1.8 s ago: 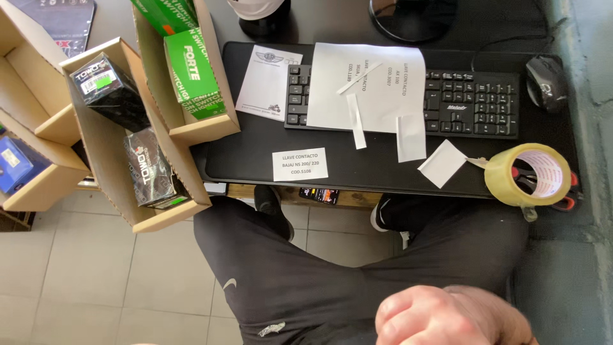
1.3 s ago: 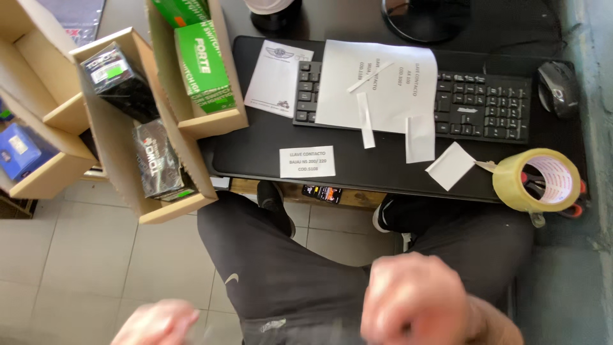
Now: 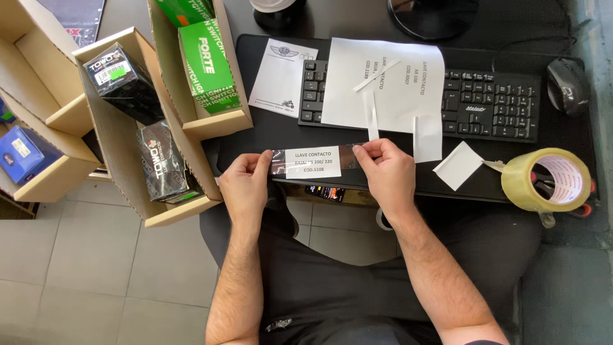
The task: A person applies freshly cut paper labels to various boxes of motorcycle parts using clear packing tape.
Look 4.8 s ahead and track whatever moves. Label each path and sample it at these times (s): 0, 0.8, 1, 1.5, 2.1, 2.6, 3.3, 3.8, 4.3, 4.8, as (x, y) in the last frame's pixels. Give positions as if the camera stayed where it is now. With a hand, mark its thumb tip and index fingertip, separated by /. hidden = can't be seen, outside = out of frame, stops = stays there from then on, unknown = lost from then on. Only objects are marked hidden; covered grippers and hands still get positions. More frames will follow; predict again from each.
small white printed paper label: (312, 162) (312, 162) (312, 162) (313, 163) (290, 197) (184, 231) (172, 224) (171, 224) (173, 222) (179, 217)
strip of clear tape: (314, 160) (315, 160) (315, 160) (314, 160) (293, 193) (188, 228) (177, 221) (175, 221) (175, 219) (182, 216)
left hand: (269, 159)/(266, 164) (270, 158)/(266, 163) (270, 159)/(266, 164) (272, 159)/(267, 164) (246, 211)/(238, 209) (145, 247)/(138, 250) (134, 236)/(128, 239) (129, 239)/(125, 242) (128, 237)/(132, 235) (133, 223)/(137, 221)
right hand: (359, 153)/(363, 154) (359, 154)/(362, 155) (358, 153)/(360, 154) (355, 155)/(361, 156) (337, 176)/(342, 171) (238, 208)/(236, 206) (228, 201)/(228, 200) (224, 201)/(226, 200) (222, 200)/(224, 199) (225, 191)/(228, 191)

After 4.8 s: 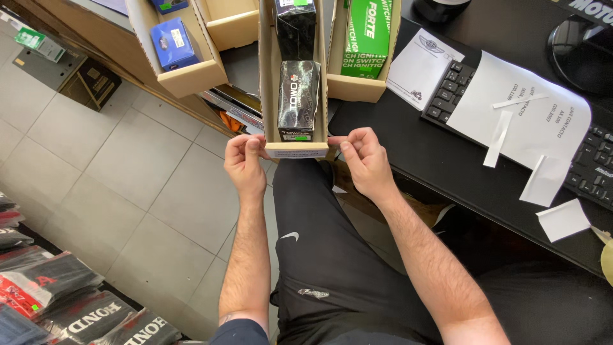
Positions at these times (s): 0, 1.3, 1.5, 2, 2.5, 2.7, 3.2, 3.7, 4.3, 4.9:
roll of clear packing tape: (608, 264) (608, 264) (608, 264) (608, 264) (608, 264) (608, 264) (608, 264) (608, 264) outside (453, 267)
left hand: (252, 141)/(253, 142) (289, 142)/(273, 122) (288, 141)/(273, 122) (304, 149)/(267, 126) (296, 154)/(278, 134) (294, 154)/(266, 133) (287, 150)/(274, 142) (289, 174)/(279, 164) (344, 186)/(343, 187) (461, 302)/(461, 276)
right hand: (347, 147)/(348, 148) (338, 135)/(340, 135) (333, 133)/(335, 133) (331, 149)/(334, 127) (324, 154)/(331, 137) (320, 157)/(332, 136) (321, 153)/(334, 128) (449, 218)/(451, 206) (609, 284)/outside (469, 305)/(482, 282)

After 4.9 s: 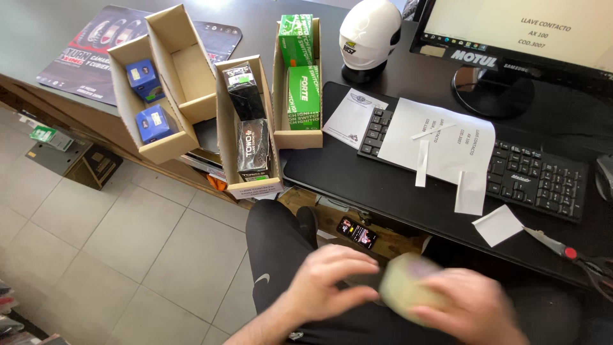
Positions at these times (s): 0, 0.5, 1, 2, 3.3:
roll of clear packing tape: (414, 286) (371, 300) (373, 297) (380, 275) (390, 284)
strip of clear tape: hidden hidden hidden (350, 263) (358, 283)
left hand: (376, 296)/(373, 274) (370, 297)/(367, 292) (359, 271)/(356, 272) (350, 263)/(343, 258) (349, 282)/(346, 287)
right hand: (420, 315)/(428, 291) (366, 328)/(366, 306) (386, 308)/(369, 286) (367, 302)/(373, 262) (378, 305)/(377, 277)

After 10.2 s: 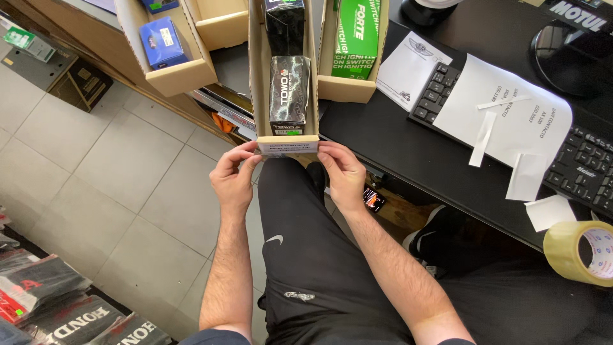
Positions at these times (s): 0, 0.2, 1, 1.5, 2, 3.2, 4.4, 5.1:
left hand: (263, 158)/(255, 159) (264, 158)/(257, 159) (262, 156)/(256, 157) (259, 150)/(254, 151) (254, 143)/(251, 140) (283, 132)/(263, 144) (270, 141)/(264, 143) (267, 152)/(256, 147)
right hand: (319, 157)/(319, 153) (320, 155)/(320, 150) (321, 152)/(321, 147) (322, 150)/(320, 147) (322, 148)/(320, 144) (315, 149)/(323, 133) (309, 166)/(319, 134) (330, 175)/(324, 157)

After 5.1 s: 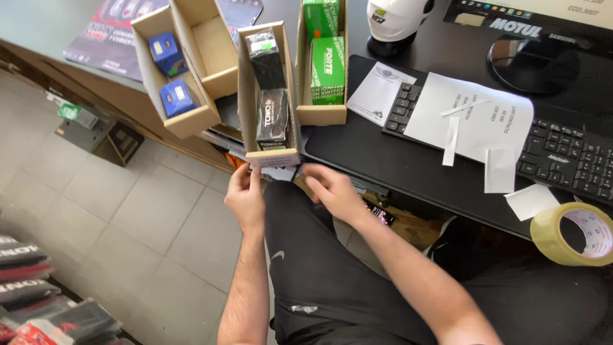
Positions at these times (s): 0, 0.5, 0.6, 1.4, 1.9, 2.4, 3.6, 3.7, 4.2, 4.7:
roll of clear packing tape: (573, 234) (573, 234) (573, 234) (564, 229) (562, 224) (561, 224) (569, 225) stops
white printed paper sheet: (468, 117) (468, 117) (468, 117) (468, 122) (464, 116) (419, 133) (394, 96) (393, 96) (390, 97) (394, 112)
narrow white paper strip: (451, 142) (451, 142) (451, 142) (451, 142) (428, 148) (403, 155) (438, 173) stops
left hand: (258, 172)/(249, 170) (314, 175)/(313, 179) (359, 180)/(356, 183) (424, 147)/(431, 140) (426, 140)/(428, 127) (376, 151)/(359, 132) (364, 140)/(356, 144) (364, 140)/(356, 145) (364, 140)/(360, 142) (363, 134)/(363, 131)
right hand: (310, 185)/(304, 171) (452, 238)/(444, 228) (485, 239)/(481, 231) (543, 240)/(565, 237) (535, 235)/(556, 232) (535, 235)/(555, 231) outside outside outside outside

